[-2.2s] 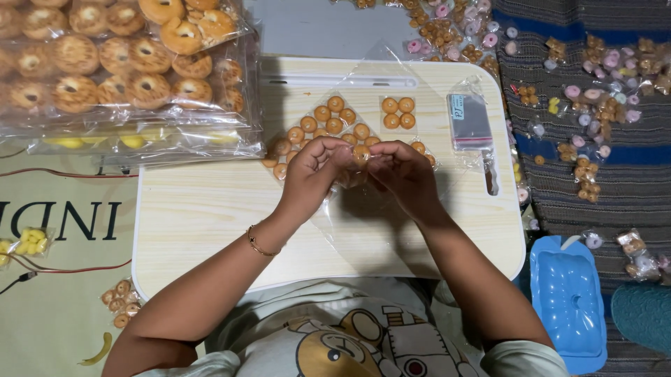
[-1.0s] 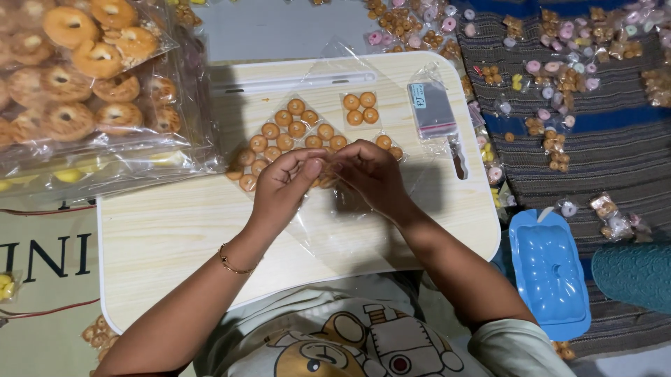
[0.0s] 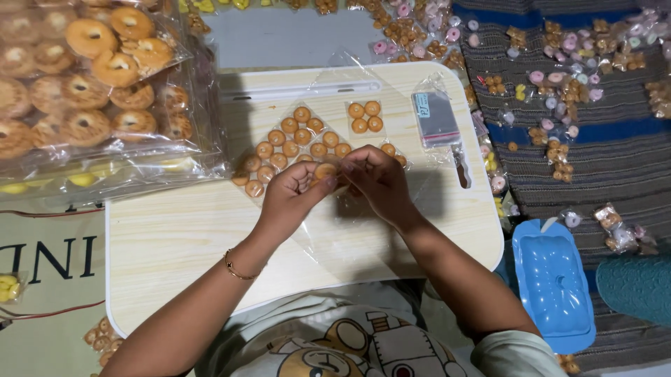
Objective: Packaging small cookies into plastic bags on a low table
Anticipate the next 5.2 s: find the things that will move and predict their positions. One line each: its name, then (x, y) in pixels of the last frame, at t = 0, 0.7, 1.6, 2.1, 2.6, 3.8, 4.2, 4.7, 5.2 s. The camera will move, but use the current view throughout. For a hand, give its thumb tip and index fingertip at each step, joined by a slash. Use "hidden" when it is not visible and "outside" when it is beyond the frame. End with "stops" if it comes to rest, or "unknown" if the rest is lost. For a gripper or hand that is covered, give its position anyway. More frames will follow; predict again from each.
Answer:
small clear packet of four ring cookies: (337, 177) (335, 177) (334, 179) (334, 178) (338, 175) (338, 174) (339, 166) (338, 167) (357, 161)
small clear packet with pink candy: hidden hidden hidden hidden hidden hidden hidden (292, 153) (358, 147)
left hand: (331, 177)/(331, 167) (333, 178)/(333, 165) (323, 170)/(330, 169) (330, 178)/(332, 164) (331, 178)/(334, 165) (322, 171)/(330, 168) (321, 168)/(322, 156) (316, 165)/(319, 157) (315, 167)/(316, 158)
right hand: (344, 166)/(342, 165) (345, 165)/(343, 164) (347, 164)/(341, 161) (339, 168)/(337, 162) (354, 158)/(346, 152) (353, 159)/(344, 154) (348, 160)/(343, 152) (352, 160)/(344, 153) (372, 142)/(363, 143)

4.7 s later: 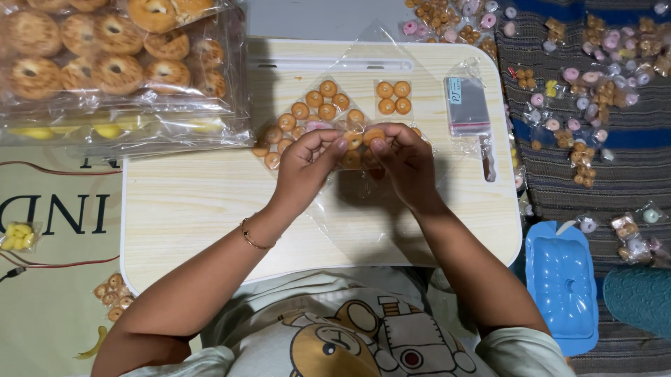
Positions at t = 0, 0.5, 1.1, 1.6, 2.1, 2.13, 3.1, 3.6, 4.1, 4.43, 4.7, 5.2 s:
small clear packet of four ring cookies: (363, 148) (384, 142) (380, 142) (368, 153) (356, 164) (356, 165) (349, 152) (411, 113) (357, 151) (361, 150) (407, 124) (421, 157)
small clear packet with pink candy: (318, 128) (390, 127) (533, 125) hidden hidden hidden hidden hidden hidden hidden hidden hidden
left hand: (341, 143)/(344, 136) (341, 144)/(343, 135) (502, 163)/(530, 149) (434, 174)/(454, 151) (339, 172)/(342, 162) (340, 171)/(342, 162) (350, 169)/(340, 139) (340, 163)/(340, 146) (339, 164)/(340, 147) (349, 179)/(346, 151) (387, 232)/(373, 189) (380, 214)/(366, 205)
right hand: (378, 141)/(371, 133) (403, 124)/(392, 124) (401, 130)/(397, 132) (397, 131)/(415, 122) (365, 152)/(354, 147) (367, 151)/(356, 146) (367, 152)/(377, 145) (437, 110)/(436, 103) (374, 145)/(378, 126) (380, 137)/(387, 117) (433, 113)/(439, 99) (436, 140)/(435, 132)

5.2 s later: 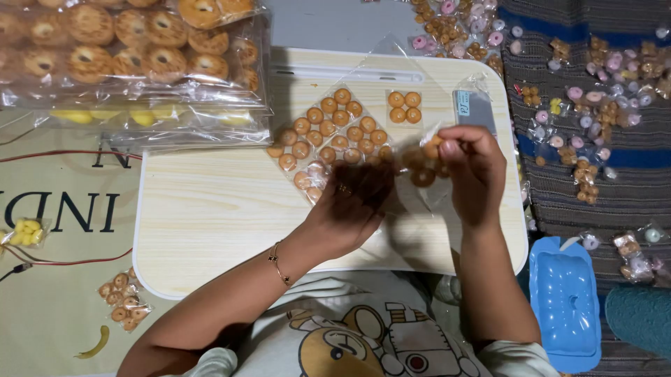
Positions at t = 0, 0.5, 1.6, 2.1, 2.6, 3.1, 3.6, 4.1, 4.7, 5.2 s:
small clear packet of four ring cookies: (430, 161) (405, 233) (386, 221) (386, 221) (386, 221) (375, 223) (364, 225) (351, 206) (351, 196) hidden
left hand: (391, 214)/(377, 206) (377, 210)/(392, 183) (380, 205)/(390, 186) (379, 211)/(391, 191) (379, 209)/(390, 187) (385, 215)/(385, 197) (345, 192)/(349, 173) (349, 190)/(348, 177) stops
right hand: (446, 144)/(445, 137) (410, 226)/(408, 213) (469, 345)/(460, 337) (471, 349)/(455, 325) (584, 233)/(616, 199) (364, 239)/(359, 231) (368, 246)/(357, 232) (347, 215)/(344, 199) (359, 209)/(351, 192) (363, 200)/(353, 189)

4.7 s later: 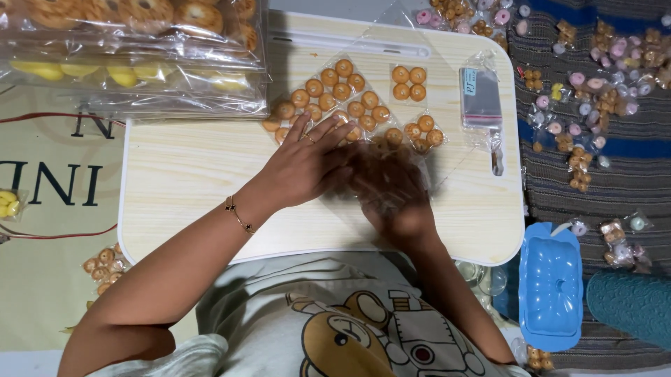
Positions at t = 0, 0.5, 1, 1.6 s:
left hand: (351, 172)/(348, 159) (352, 174)/(350, 158) (351, 173)/(361, 146) (350, 172)/(363, 144)

